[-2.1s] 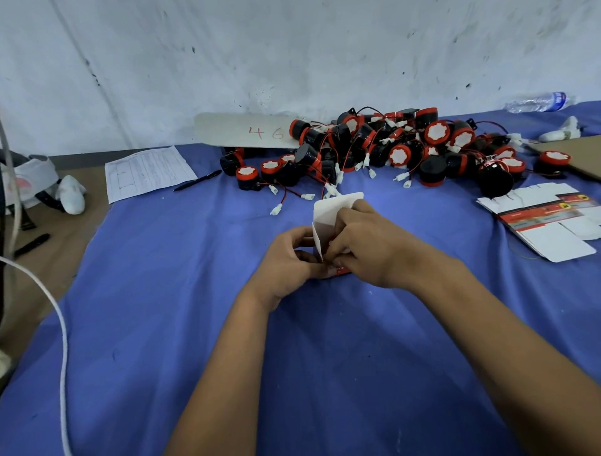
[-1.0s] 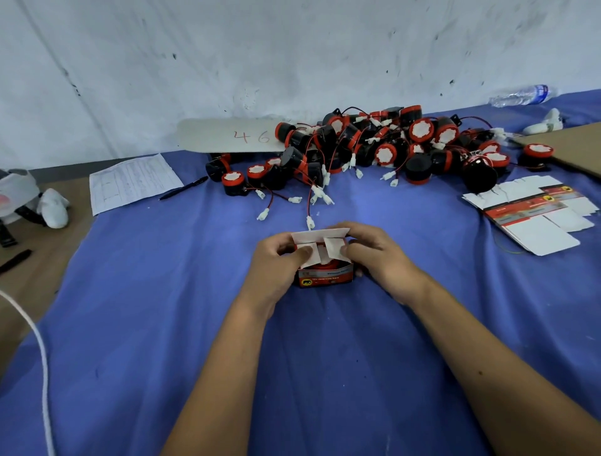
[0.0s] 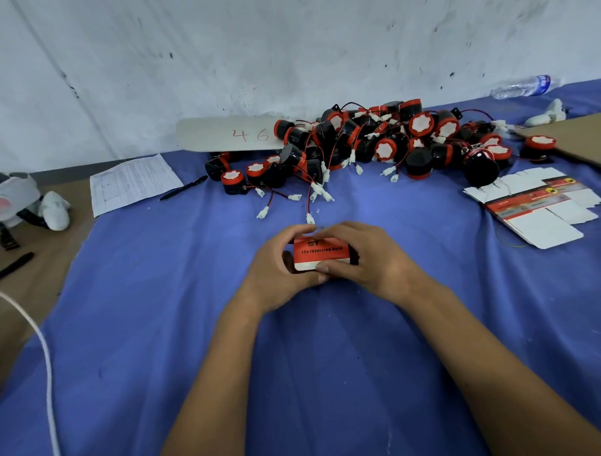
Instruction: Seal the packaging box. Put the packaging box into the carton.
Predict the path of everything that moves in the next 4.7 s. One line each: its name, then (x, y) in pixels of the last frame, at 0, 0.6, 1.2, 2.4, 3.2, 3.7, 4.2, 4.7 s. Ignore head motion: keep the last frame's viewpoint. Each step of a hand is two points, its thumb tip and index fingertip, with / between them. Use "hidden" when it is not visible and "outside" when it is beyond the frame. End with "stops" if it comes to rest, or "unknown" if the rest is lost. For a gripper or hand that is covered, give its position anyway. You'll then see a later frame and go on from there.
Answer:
red printed packaging box: (321, 254) (321, 253) (319, 257) (315, 252) (426, 235) hidden hidden hidden
left hand: (328, 275)/(316, 230) (319, 270)/(313, 229) (319, 273)/(308, 230) (311, 263)/(312, 253) (418, 239)/(419, 226) unknown
right hand: (318, 264)/(315, 236) (319, 262)/(315, 236) (319, 248)/(311, 230) (339, 261)/(323, 247) (445, 229)/(443, 226) unknown

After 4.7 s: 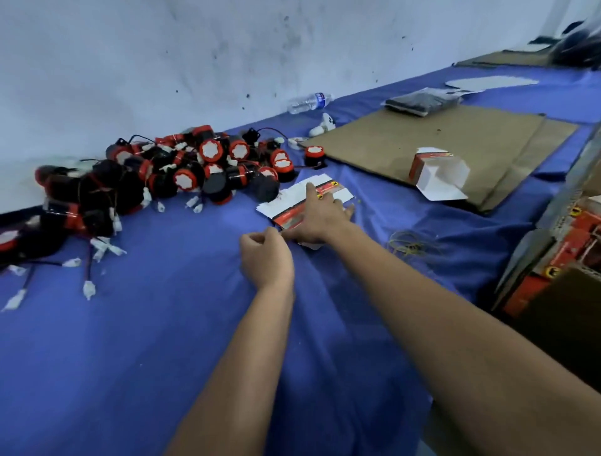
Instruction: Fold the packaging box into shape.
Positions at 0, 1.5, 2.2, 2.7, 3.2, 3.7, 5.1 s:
red and white folding packaging box: (300, 211) (46, 305) (75, 321) (65, 321) (70, 322) (72, 312) (31, 337)
left hand: (266, 232)/(269, 237) (32, 321)/outside (26, 317)/(51, 296) (62, 330)/(56, 281) (21, 328)/(33, 276) (21, 315)/(49, 286) (25, 324)/outside
right hand: (274, 237)/(312, 187) (62, 298)/(70, 274) (96, 306)/(64, 282) (85, 315)/(75, 256) (94, 312)/(57, 263) (77, 288)/(54, 278) (39, 321)/(14, 302)

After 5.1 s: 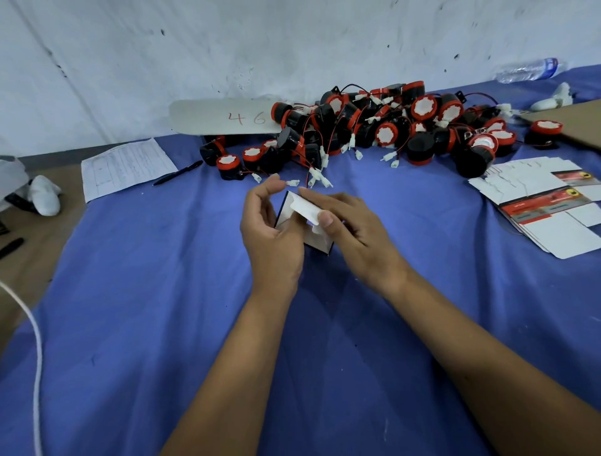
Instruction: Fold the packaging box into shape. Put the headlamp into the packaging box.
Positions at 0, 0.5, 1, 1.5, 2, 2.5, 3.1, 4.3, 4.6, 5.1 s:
red and white folding packaging box: (306, 221) (324, 205) (336, 210) (331, 212) (331, 216) (334, 217) (318, 215) (273, 219) (274, 217) (283, 214)
black and red wired headlamp: hidden hidden hidden hidden hidden hidden hidden (326, 221) (326, 225) (326, 265)
left hand: (301, 211)/(285, 186) (310, 210)/(318, 171) (325, 208)/(336, 191) (322, 201)/(328, 187) (337, 242)/(317, 178) (352, 241)/(324, 183) (306, 220)/(306, 201) (250, 231)/(243, 206) (254, 220)/(247, 203) (265, 222)/(263, 199)
right hand: (324, 210)/(304, 191) (326, 209)/(338, 172) (338, 205)/(334, 177) (325, 202)/(325, 190) (334, 208)/(323, 189) (337, 213)/(334, 189) (309, 261)/(312, 257) (398, 199)/(405, 200) (322, 249)/(325, 214) (315, 252)/(321, 240)

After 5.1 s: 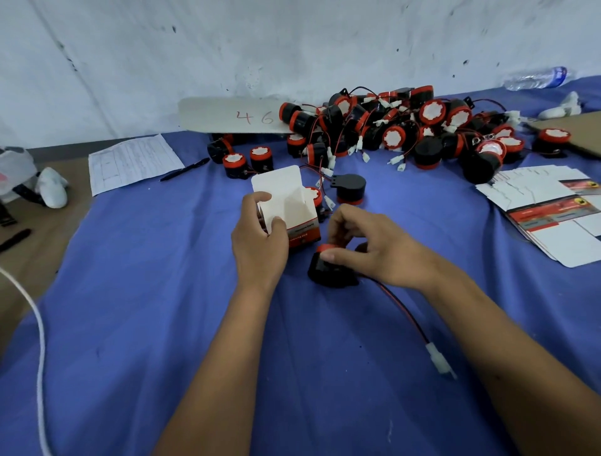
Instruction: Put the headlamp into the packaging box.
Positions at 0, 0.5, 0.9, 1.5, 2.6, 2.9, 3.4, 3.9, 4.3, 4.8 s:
red and white folding packaging box: (290, 213) (309, 212) (310, 214) (307, 214) (315, 222) (322, 225) (322, 223) (313, 220) (312, 222) (324, 225)
black and red wired headlamp: (332, 266) (309, 228) (319, 238) (342, 283) (320, 239) (314, 228) (317, 227) hidden hidden hidden
left hand: (272, 221)/(271, 198) (296, 228)/(302, 205) (300, 221)/(305, 204) (291, 222)/(298, 201) (314, 220)/(317, 211) (315, 222)/(318, 209) (319, 220)/(314, 207) (311, 236)/(321, 206) (327, 247)/(319, 204) (316, 245)/(319, 216)
right hand: (322, 253)/(329, 240) (316, 227)/(316, 213) (321, 221)/(310, 215) (319, 295)/(315, 249) (325, 224)/(322, 230) (356, 184)/(375, 177) (337, 192)/(358, 156) (304, 213)/(328, 226) (319, 215)/(322, 212) (331, 206)/(331, 212)

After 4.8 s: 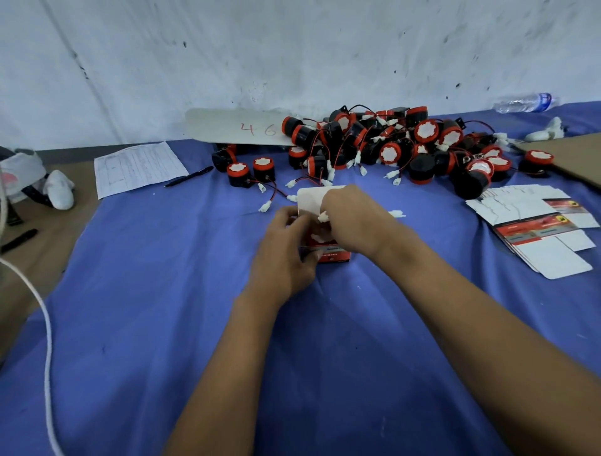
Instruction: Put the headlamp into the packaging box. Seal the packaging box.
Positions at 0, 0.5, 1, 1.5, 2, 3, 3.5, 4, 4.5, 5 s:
red and white folding packaging box: (324, 233) (322, 230) (321, 219) (323, 216) (329, 234) (333, 234) stops
left hand: (316, 252)/(320, 224) (328, 242)/(331, 220) (318, 242)/(320, 223) (320, 239)/(322, 223) (318, 238)/(327, 226) (324, 246)/(328, 230) (321, 251)/(313, 245) (331, 246)/(298, 234) (326, 249)/(301, 239) (321, 247)/(314, 226)
right hand: (331, 216)/(331, 221) (345, 208)/(336, 212) (328, 229)/(316, 228) (335, 229)/(322, 227) (288, 204)/(312, 216) (321, 225)/(319, 229) (323, 223)/(329, 230) (325, 230)/(320, 241) (329, 232)/(329, 243) (324, 215)/(333, 229)

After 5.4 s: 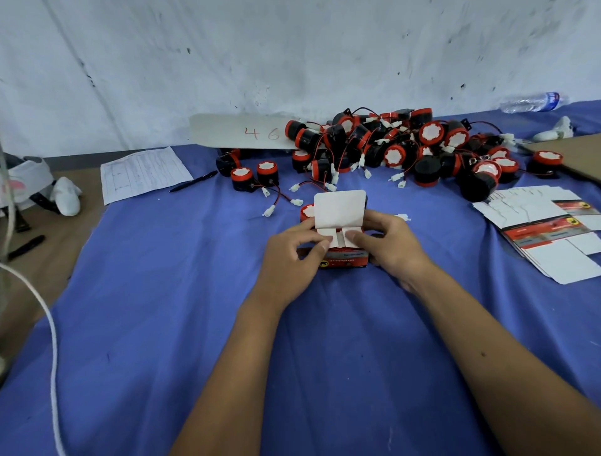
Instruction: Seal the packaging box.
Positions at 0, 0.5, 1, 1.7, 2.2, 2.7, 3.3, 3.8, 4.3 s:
red and white folding packaging box: (341, 240) (338, 250) (336, 256) (334, 254) (335, 252) (335, 254) (333, 251) (329, 250) (324, 248)
left hand: (323, 240)/(331, 235) (313, 245)/(326, 235) (326, 260)/(325, 244) (332, 271)/(320, 229) (335, 267)/(321, 232) (334, 270)/(318, 227) (314, 251)/(313, 242) (320, 256)/(326, 243) (316, 250)/(322, 238)
right hand: (347, 230)/(344, 217) (350, 249)/(336, 235) (333, 260)/(330, 236) (335, 238)/(328, 230) (331, 250)/(322, 230) (329, 253)/(322, 230) (348, 249)/(341, 240) (344, 253)/(338, 245) (343, 250)/(323, 238)

